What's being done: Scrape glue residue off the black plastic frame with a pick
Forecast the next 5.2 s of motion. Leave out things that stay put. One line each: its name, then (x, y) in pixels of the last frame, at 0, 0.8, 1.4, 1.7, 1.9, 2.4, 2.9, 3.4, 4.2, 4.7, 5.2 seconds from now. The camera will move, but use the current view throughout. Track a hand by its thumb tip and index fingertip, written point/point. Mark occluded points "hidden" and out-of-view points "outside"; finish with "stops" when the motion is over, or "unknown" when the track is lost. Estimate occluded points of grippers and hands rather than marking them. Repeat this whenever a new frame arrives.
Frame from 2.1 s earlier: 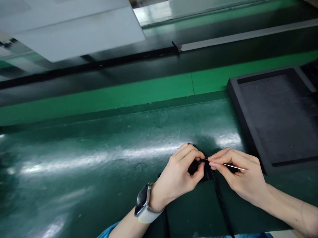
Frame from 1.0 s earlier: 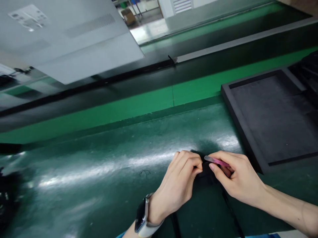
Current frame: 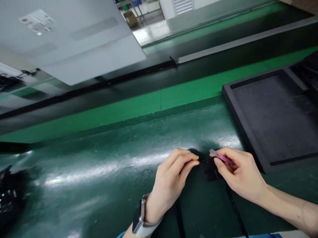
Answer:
black plastic frame: (206, 200) (207, 201) (205, 200) (206, 199) (203, 197) (216, 199) (222, 200) (221, 200) (225, 207) (222, 212) (222, 213)
pink-handled metal pick: (224, 159) (222, 159) (223, 158) (224, 156) (226, 153) (223, 150) (220, 154) (220, 153) (223, 152) (223, 154) (222, 156)
left hand: (195, 160)/(197, 158) (199, 167)/(200, 172) (190, 162)/(194, 164) (190, 161)/(193, 162) (182, 155)/(186, 158) (192, 163)/(196, 169) (195, 166)/(198, 174) (196, 169)/(202, 164) (191, 172)/(196, 181) (188, 175)/(192, 175) (168, 176)/(172, 180)
right hand: (217, 158)/(216, 164) (214, 160)/(213, 164) (216, 158)/(216, 166) (217, 157)/(216, 161) (219, 156)/(217, 158) (216, 158)/(218, 166) (214, 162)/(222, 173) (212, 161)/(220, 171) (216, 160)/(224, 170) (215, 162)/(224, 170) (215, 165)/(223, 173)

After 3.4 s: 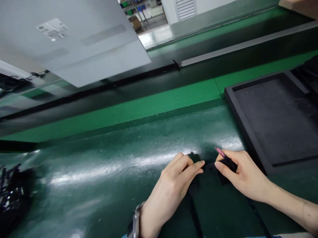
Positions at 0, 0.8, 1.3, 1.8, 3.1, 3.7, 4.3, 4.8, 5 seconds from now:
black plastic frame: (224, 200) (228, 206) (225, 212) (225, 213) (225, 215) stops
pink-handled metal pick: (222, 154) (225, 153) (225, 155) (225, 156) (223, 172) stops
left hand: (199, 169)/(205, 164) (195, 171)/(199, 181) (191, 174)/(195, 175) (172, 176)/(176, 179) (190, 182)/(196, 175) (181, 176)/(187, 180) (177, 173)/(183, 177) (178, 182)/(185, 186) (180, 187)/(187, 192)
right hand: (215, 162)/(223, 172) (218, 161)/(227, 171) (218, 162)/(226, 171) (218, 165)/(226, 174) (218, 175)/(215, 184) (219, 175)/(215, 184) (218, 174)/(215, 183) (217, 173)/(220, 183) (216, 171)/(218, 183)

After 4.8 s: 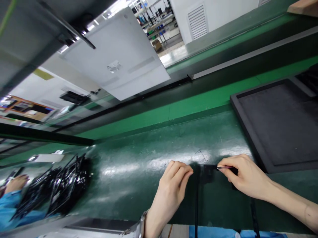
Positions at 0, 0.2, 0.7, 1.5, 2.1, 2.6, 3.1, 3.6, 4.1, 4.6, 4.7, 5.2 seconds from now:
black plastic frame: (225, 202) (224, 202) (235, 210) (233, 211) (234, 208) (226, 206) (231, 208) (230, 209) (234, 208) (231, 208) stops
pink-handled metal pick: (226, 167) (226, 166) (229, 179) (225, 164) (229, 158) (230, 155) (230, 159) (229, 158) (229, 158) stops
left hand: (189, 171)/(193, 175) (190, 174)/(195, 178) (207, 172)/(211, 177) (205, 170)/(208, 175) (203, 199)/(205, 207) (203, 175)/(206, 179) (205, 175)/(207, 178) (207, 177)/(210, 180) (214, 190)/(215, 196) (205, 178)/(204, 185) (204, 175)/(204, 180) (205, 182)/(208, 188)
right hand: (221, 167)/(224, 177) (219, 165)/(222, 177) (219, 182)/(215, 182) (218, 169)/(216, 173) (222, 161)/(222, 166) (223, 156)/(227, 161) (224, 158)/(224, 162) (225, 160)/(225, 163) (225, 159)/(223, 161) (227, 157)/(225, 161) (227, 157)/(225, 160) (228, 155)/(226, 159)

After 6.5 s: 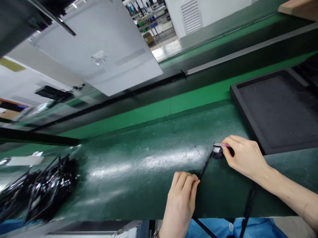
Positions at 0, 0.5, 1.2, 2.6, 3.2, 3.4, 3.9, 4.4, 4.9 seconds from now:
black plastic frame: (224, 198) (233, 197) (232, 197) (230, 199) (221, 202) (222, 195) (227, 197) stops
pink-handled metal pick: (224, 145) (211, 161) (210, 163) (210, 163) (215, 159) (214, 159) (198, 170) stops
left hand: (195, 179)/(200, 182) (203, 175)/(209, 178) (195, 183)/(200, 183) (194, 204)/(198, 210) (179, 186)/(182, 191) (187, 175)/(191, 178) (180, 174)/(184, 176) (171, 175)/(175, 178) (179, 170)/(182, 176)
right hand: (226, 144)/(226, 148) (215, 160)/(213, 165) (213, 161)/(213, 167) (213, 160)/(213, 166) (216, 157)/(218, 160) (214, 160)/(215, 163) (199, 169)/(200, 171) stops

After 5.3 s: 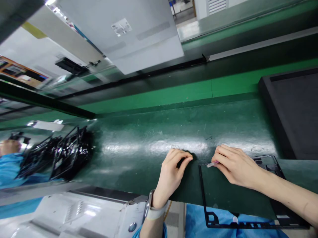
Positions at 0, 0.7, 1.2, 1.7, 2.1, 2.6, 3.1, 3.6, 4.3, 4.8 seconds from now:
left hand: (190, 157)/(191, 159) (198, 172)/(201, 172) (198, 171)/(202, 171) (197, 171)/(198, 172) (198, 170)/(201, 170) (197, 169)/(199, 169) (201, 171)/(203, 171) (197, 166)/(200, 172) (192, 173)/(195, 177) (192, 175)/(195, 179)
right hand: (215, 161)/(217, 165) (218, 163)/(218, 168) (220, 164)/(218, 168) (222, 165)/(218, 168) (222, 165)/(218, 169) (221, 165)/(218, 168) (221, 165)/(217, 168) (222, 165)/(218, 168) (221, 165)/(217, 167) (219, 157)/(218, 161)

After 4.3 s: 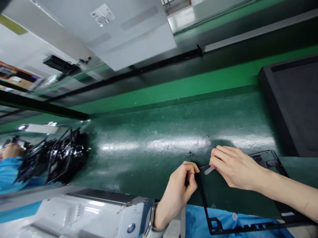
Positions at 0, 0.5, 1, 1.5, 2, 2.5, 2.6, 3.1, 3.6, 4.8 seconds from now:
black plastic frame: (246, 193) (245, 189) (254, 194) (244, 192) (256, 194) (274, 199) (276, 200) (273, 200) (266, 195) (262, 207)
pink-handled metal pick: (211, 169) (213, 157) (223, 155) (225, 143) (236, 143) (244, 143) (244, 142) (245, 143) (246, 136) (235, 165)
left hand: (189, 174)/(192, 178) (189, 176)/(192, 179) (198, 167)/(201, 170) (180, 170)/(184, 178) (204, 158)/(209, 156) (209, 170)/(214, 176) (204, 173)/(210, 180) (203, 164)/(208, 167) (182, 159)/(186, 161) (198, 156)/(200, 156)
right hand: (219, 164)/(216, 167) (217, 156)/(216, 160) (228, 152)/(219, 151) (232, 144)/(227, 146) (240, 148)/(232, 142) (233, 144)/(236, 152) (234, 144)/(237, 151) (237, 143)/(239, 151) (238, 136)/(250, 147) (237, 159)/(235, 166)

